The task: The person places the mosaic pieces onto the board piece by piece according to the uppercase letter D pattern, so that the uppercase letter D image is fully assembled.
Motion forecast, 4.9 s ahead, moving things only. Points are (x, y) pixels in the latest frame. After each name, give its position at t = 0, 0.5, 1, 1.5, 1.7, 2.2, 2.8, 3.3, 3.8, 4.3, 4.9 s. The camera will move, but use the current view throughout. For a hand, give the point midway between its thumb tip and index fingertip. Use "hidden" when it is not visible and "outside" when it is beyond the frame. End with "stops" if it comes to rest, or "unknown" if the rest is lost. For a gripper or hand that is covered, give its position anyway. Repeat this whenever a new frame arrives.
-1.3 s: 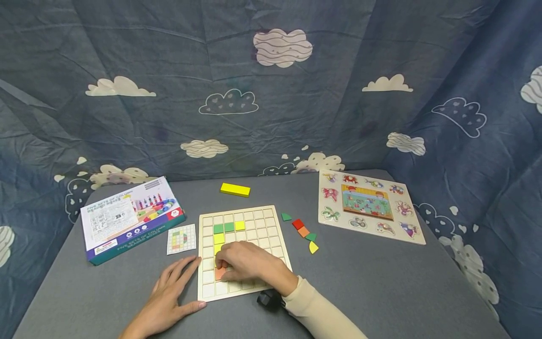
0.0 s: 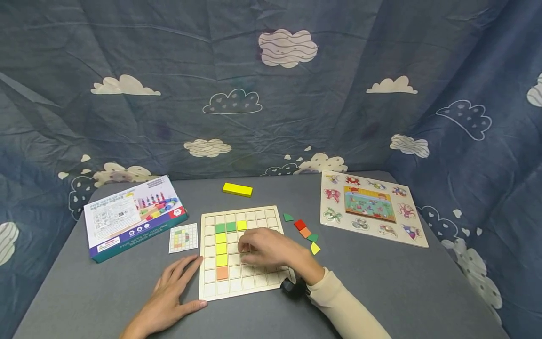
orange square tile: (306, 233) (305, 232) (305, 232) (305, 232) (305, 232) (304, 233) (301, 232) (292, 231) (274, 233) (252, 242) (241, 252)
right hand: (251, 255) (274, 240) (302, 231) (311, 232) (310, 234) (309, 235) (305, 231) (297, 231) (278, 234) (257, 241) (247, 251)

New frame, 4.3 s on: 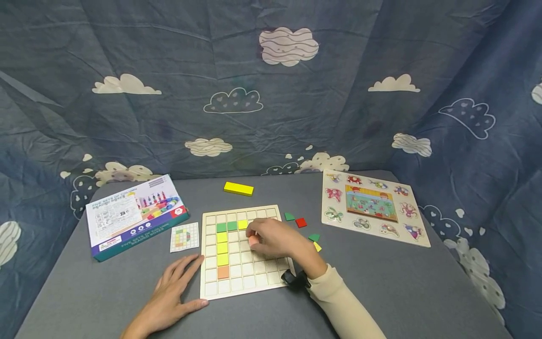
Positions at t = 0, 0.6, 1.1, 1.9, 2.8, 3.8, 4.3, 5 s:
orange square tile: (253, 241) (242, 251) (241, 257) (235, 266) (236, 271) stops
right hand: (258, 240) (248, 250) (250, 257) (245, 265) (248, 270) stops

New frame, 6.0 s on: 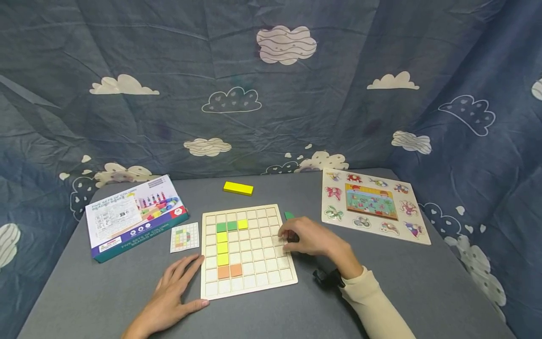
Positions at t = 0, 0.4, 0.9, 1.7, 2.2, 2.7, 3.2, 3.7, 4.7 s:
yellow quarter-circle tile: (316, 246) (316, 246) (316, 245) (317, 246) (316, 245) (312, 239) (304, 237) (290, 236) (257, 255)
right hand: (288, 243) (316, 245) (322, 247) (323, 247) (323, 243) (316, 238) (307, 236) (294, 236) (264, 251)

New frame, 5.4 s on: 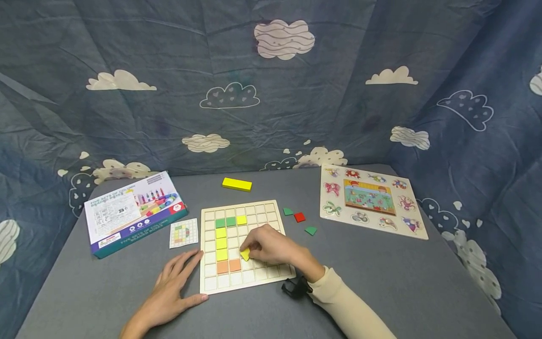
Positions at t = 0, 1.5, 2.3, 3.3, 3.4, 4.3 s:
right hand: (254, 251) (253, 262) (255, 258) (307, 226) (311, 226) (319, 231)

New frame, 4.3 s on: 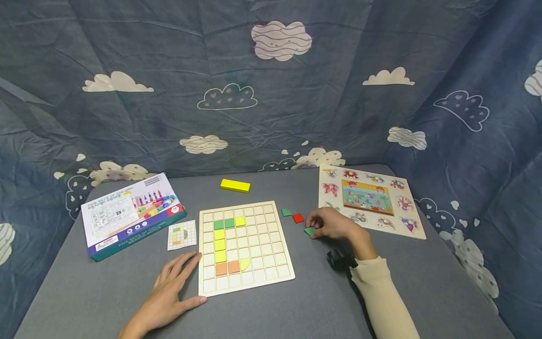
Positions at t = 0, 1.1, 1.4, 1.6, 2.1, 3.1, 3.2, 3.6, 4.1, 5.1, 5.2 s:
green quarter-circle tile: (309, 231) (300, 226) (290, 229) (283, 233) (269, 238) (255, 248) stops
right hand: (317, 232) (306, 227) (297, 231) (290, 234) (276, 238) (261, 249) (261, 249) (259, 249) (262, 250) (293, 218) (297, 217)

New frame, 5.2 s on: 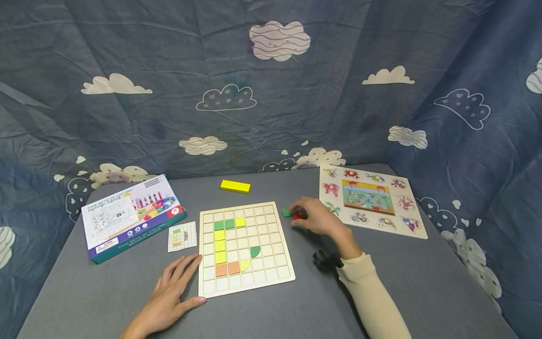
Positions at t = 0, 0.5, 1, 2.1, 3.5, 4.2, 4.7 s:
red square tile: (296, 218) (298, 218) (298, 219) (290, 217) (255, 233) (253, 238) (254, 240)
right hand: (297, 217) (303, 218) (304, 220) (295, 217) (260, 234) (258, 240) (260, 240)

